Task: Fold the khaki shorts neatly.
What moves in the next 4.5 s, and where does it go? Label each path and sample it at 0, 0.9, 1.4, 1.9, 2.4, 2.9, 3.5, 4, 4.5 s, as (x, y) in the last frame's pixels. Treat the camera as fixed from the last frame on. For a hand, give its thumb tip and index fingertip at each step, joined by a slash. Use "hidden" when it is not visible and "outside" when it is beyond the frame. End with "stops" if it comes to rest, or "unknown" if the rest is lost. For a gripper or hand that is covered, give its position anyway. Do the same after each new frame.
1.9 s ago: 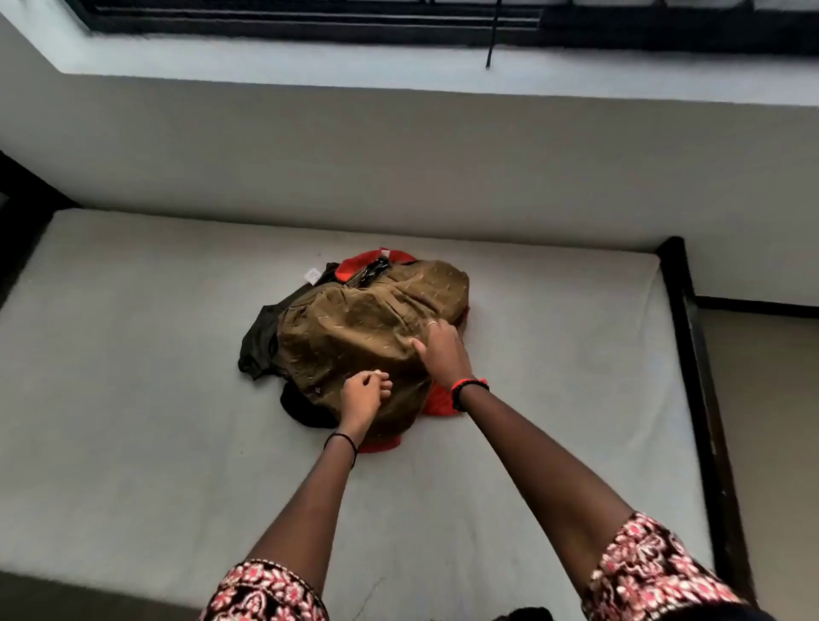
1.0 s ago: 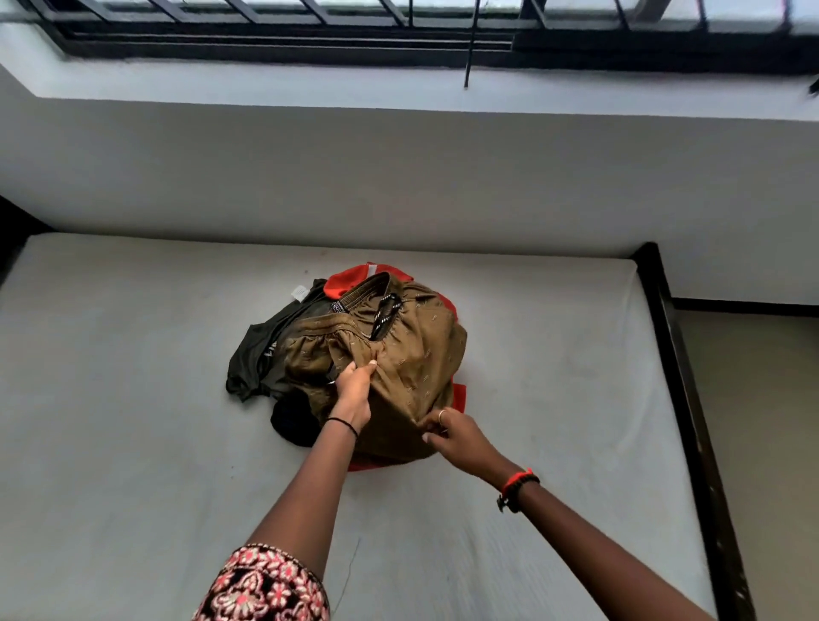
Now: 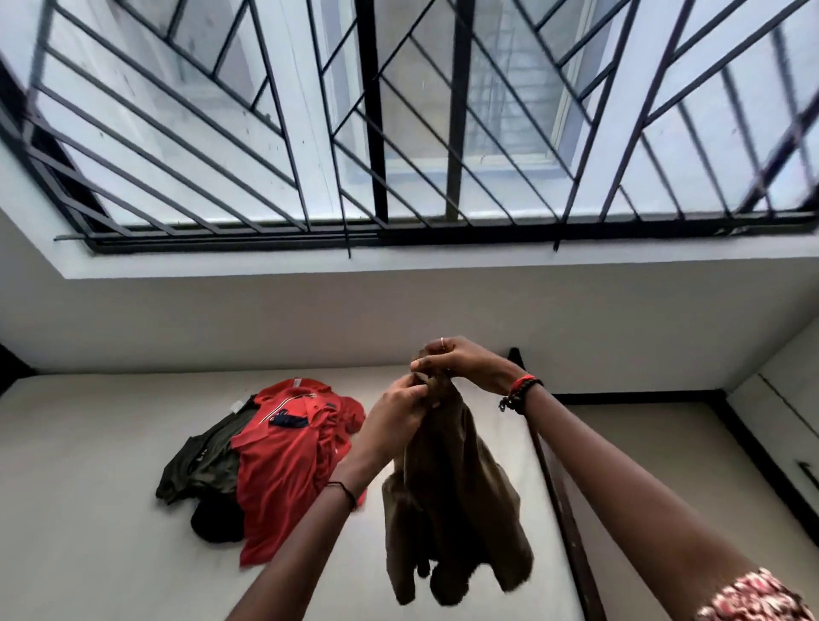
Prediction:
khaki shorts: (450, 493) (501, 422) (480, 349) (536, 249) (523, 255) (499, 281) (429, 285) (477, 262) (499, 300)
left hand: (431, 402)/(441, 396) (604, 192)/(541, 243) (538, 60)/(473, 105) (464, 124)/(446, 120) (481, 120)/(486, 128) (496, 112)/(501, 89) (474, 156)/(464, 148) (475, 110)/(473, 95) (413, 175)/(433, 150)
right hand: (412, 368)/(416, 374) (567, 271)/(565, 294) (586, 284)/(612, 364) (697, 178)/(717, 170) (607, 217)/(620, 217) (552, 200)/(556, 176) (555, 243)/(556, 242) (544, 269)/(558, 235) (641, 192)/(634, 176)

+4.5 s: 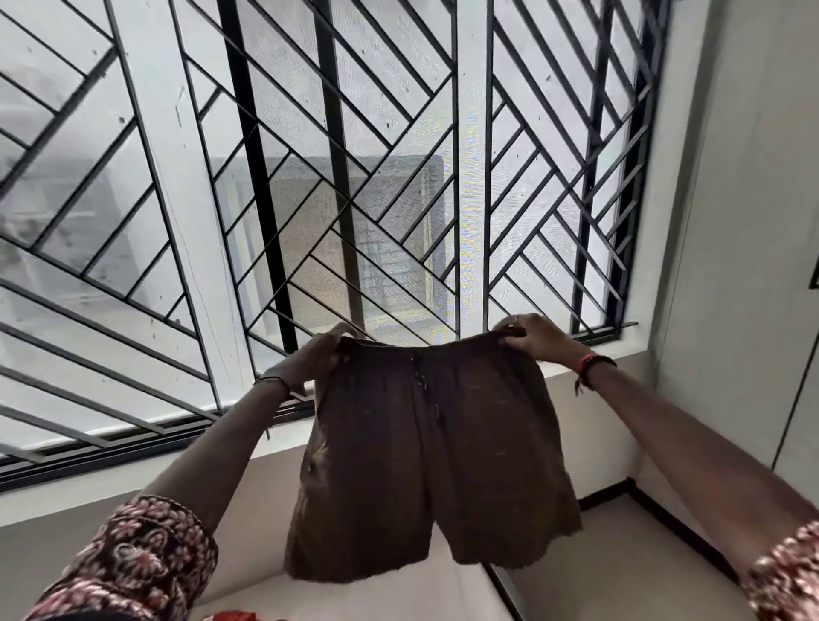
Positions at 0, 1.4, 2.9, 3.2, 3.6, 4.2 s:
khaki shorts: (433, 448) (437, 469) outside outside (421, 536) outside
left hand: (339, 359)/(351, 338) (438, 370)/(425, 362) (424, 593)/(426, 589) (406, 560)/(408, 561) (394, 565)/(404, 535) outside
right hand: (504, 345)/(496, 335) (427, 363)/(431, 359) (491, 583)/(495, 574) (465, 556)/(464, 549) (459, 553)/(435, 533) outside

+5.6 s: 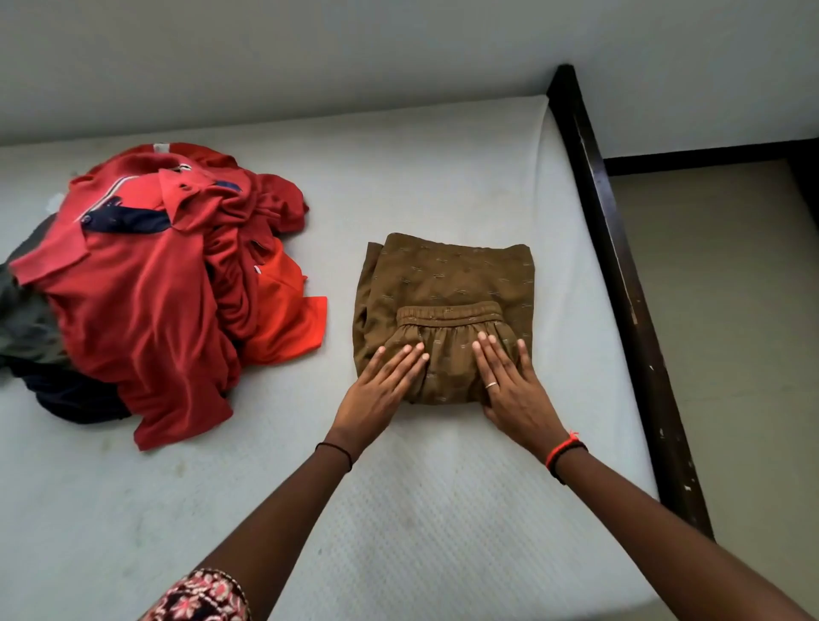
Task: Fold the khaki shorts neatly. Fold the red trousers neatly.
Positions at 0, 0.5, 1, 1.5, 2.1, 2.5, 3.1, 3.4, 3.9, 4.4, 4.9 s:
khaki shorts: (445, 318) (441, 357) (442, 339) (440, 333) (446, 342) (534, 364) (585, 236) (573, 243) (572, 226) stops
left hand: (385, 388)/(418, 355) (387, 414)/(408, 394) (379, 308)/(375, 294) (374, 356)/(372, 368) (436, 327)/(441, 323) (511, 338)/(513, 339) (581, 246)/(551, 223) (559, 273)/(523, 254) (543, 314)/(524, 311) (373, 432)/(391, 433) (130, 392)/(147, 396)
right hand: (492, 397)/(482, 347) (492, 429)/(480, 387) (504, 318)/(504, 306) (471, 301)/(479, 278) (471, 331)/(482, 330) (559, 375)/(524, 375) (601, 253)/(602, 246) (593, 271)/(613, 262) (600, 313)/(612, 295) (447, 410)/(440, 392) (258, 357)/(257, 355)

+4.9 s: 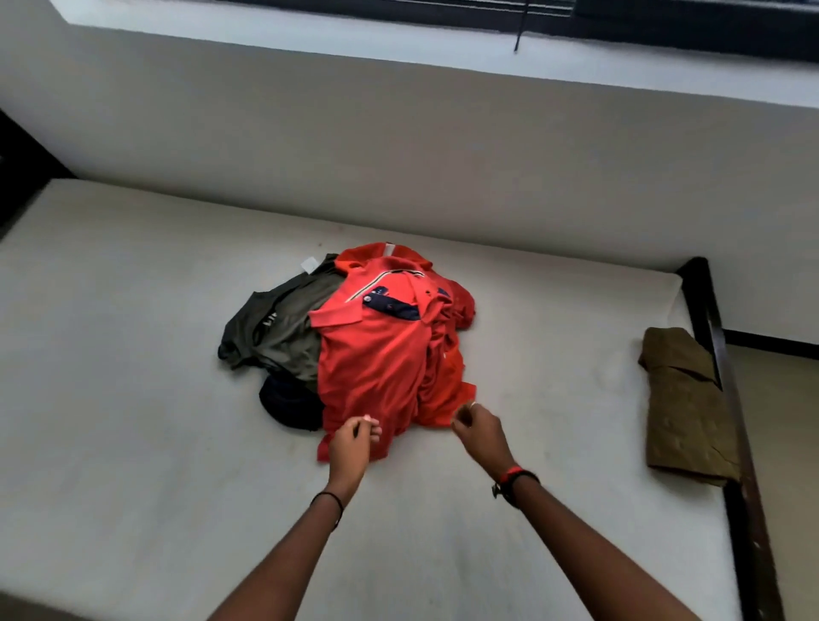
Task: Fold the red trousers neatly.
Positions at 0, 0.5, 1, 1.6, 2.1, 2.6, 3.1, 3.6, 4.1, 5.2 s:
red polo shirt: (381, 348) (377, 358) (385, 350) (523, 299) outside hidden hidden outside outside outside
left hand: (367, 422)/(380, 429) (338, 338)/(319, 335) (345, 315)/(339, 314) (614, 50)/(596, 35) unknown
right hand: (453, 425)/(457, 425) (376, 307)/(390, 287) (407, 321)/(414, 311) (715, 223)/(700, 191) unknown

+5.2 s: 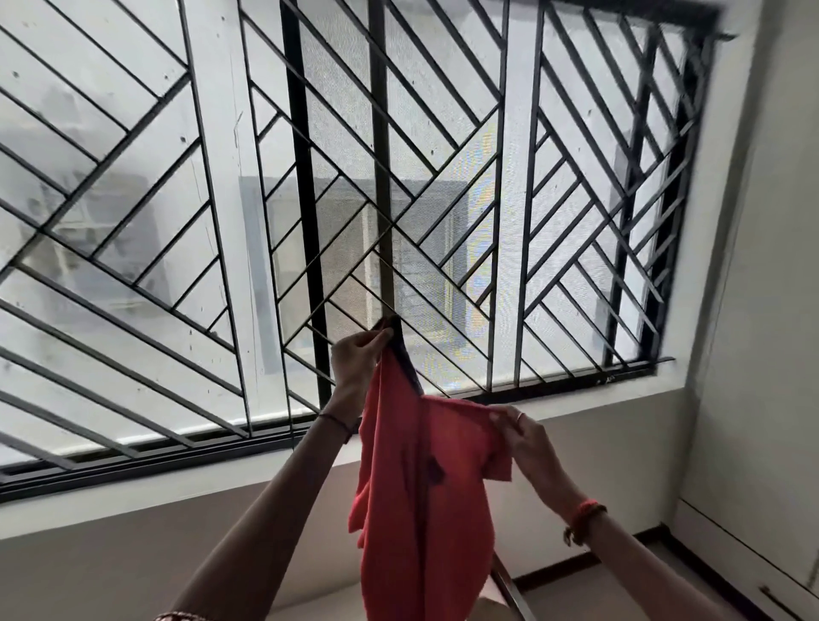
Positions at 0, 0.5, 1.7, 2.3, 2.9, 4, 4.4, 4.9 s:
red polo shirt: (425, 493) (472, 517) (481, 540) (470, 536) (473, 539) (466, 554) (475, 551) (503, 547)
left hand: (390, 331)/(386, 335) (409, 362)/(407, 360) (462, 381)/(455, 379) (459, 391)/(457, 384) (458, 391)/(451, 385) (447, 395)/(451, 394) (454, 401)/(458, 400) (457, 450)/(464, 436)
right hand: (492, 419)/(483, 416) (478, 401)/(476, 394) (466, 376)/(456, 367) (465, 380)/(462, 378) (464, 389)/(458, 391) (458, 396)/(449, 409) (470, 397)/(456, 402) (486, 384)/(475, 391)

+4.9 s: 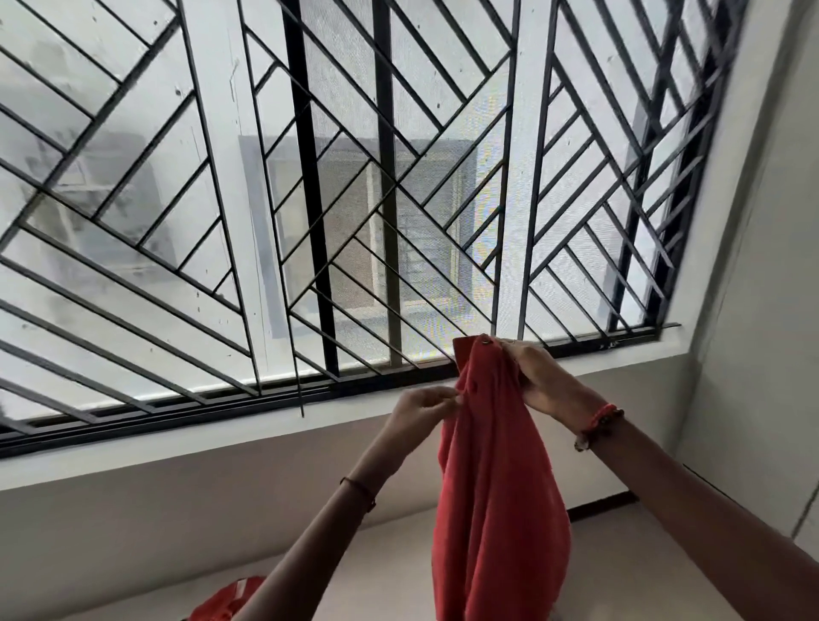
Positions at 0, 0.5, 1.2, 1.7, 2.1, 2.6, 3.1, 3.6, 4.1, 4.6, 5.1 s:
red polo shirt: (496, 493) (500, 493) (498, 523) (497, 543) (498, 548) (493, 552) (481, 549) (486, 550) (481, 530) (469, 519) (465, 512)
left hand: (456, 405)/(463, 392) (482, 393)/(490, 394) (500, 419)/(506, 421) (496, 435)/(507, 429) (503, 448)/(508, 432) (486, 453)/(494, 440) (485, 448)/(492, 433) (484, 448)/(481, 401) (485, 411)/(475, 400) (485, 406)/(469, 393) (480, 411)/(468, 398)
right hand: (486, 343)/(475, 349) (491, 340)/(483, 351) (491, 377)/(492, 386) (489, 441)/(501, 427) (507, 434)/(502, 424) (494, 446)/(494, 438) (494, 440)/(495, 446) (486, 440)/(488, 439) (486, 414)/(485, 408) (487, 410)/(485, 399) (482, 403)/(481, 397)

